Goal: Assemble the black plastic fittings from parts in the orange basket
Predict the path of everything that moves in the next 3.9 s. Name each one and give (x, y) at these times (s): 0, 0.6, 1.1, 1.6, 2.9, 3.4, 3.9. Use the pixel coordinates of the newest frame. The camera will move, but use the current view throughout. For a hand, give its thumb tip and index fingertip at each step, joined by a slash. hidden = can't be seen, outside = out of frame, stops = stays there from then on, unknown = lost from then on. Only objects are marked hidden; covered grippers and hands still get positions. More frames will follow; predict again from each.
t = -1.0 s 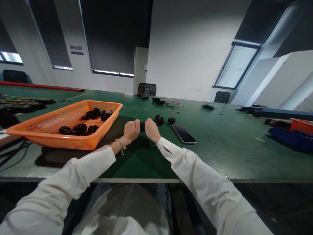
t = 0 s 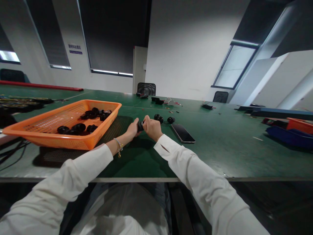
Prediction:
left hand: (137, 119)/(143, 127) (135, 118)/(138, 123) (136, 121)/(136, 124) (136, 117)/(140, 127) (144, 126)/(141, 127) (143, 125)/(138, 122) (142, 120)/(136, 114)
right hand: (144, 122)/(144, 122) (146, 119)/(142, 122) (142, 122)/(140, 127) (145, 119)/(144, 121) (143, 125)/(142, 128) (170, 130)/(179, 129) (174, 134)/(180, 129)

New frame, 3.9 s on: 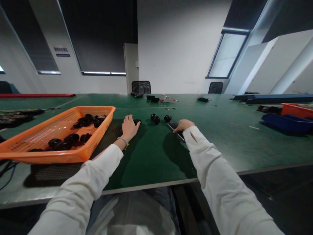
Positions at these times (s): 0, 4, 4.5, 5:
black plastic fitting: hidden (88, 118) (88, 102) (131, 129)
left hand: (139, 122)/(132, 116) (87, 124)/(84, 126) (93, 103)/(89, 105) (135, 127)/(136, 125)
right hand: (172, 132)/(178, 126) (145, 134)/(145, 129) (145, 133)/(144, 130) (130, 141)/(128, 133)

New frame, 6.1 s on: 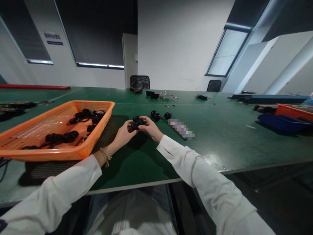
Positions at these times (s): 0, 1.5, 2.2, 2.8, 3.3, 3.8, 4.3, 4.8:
right hand: (138, 127)/(138, 119) (140, 132)/(139, 125) stops

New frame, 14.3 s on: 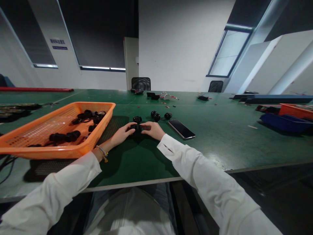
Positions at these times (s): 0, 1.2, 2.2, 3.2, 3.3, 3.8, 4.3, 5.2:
left hand: (135, 130)/(137, 124) (136, 130)/(134, 127) (134, 134)/(133, 129) (135, 131)/(134, 127) stops

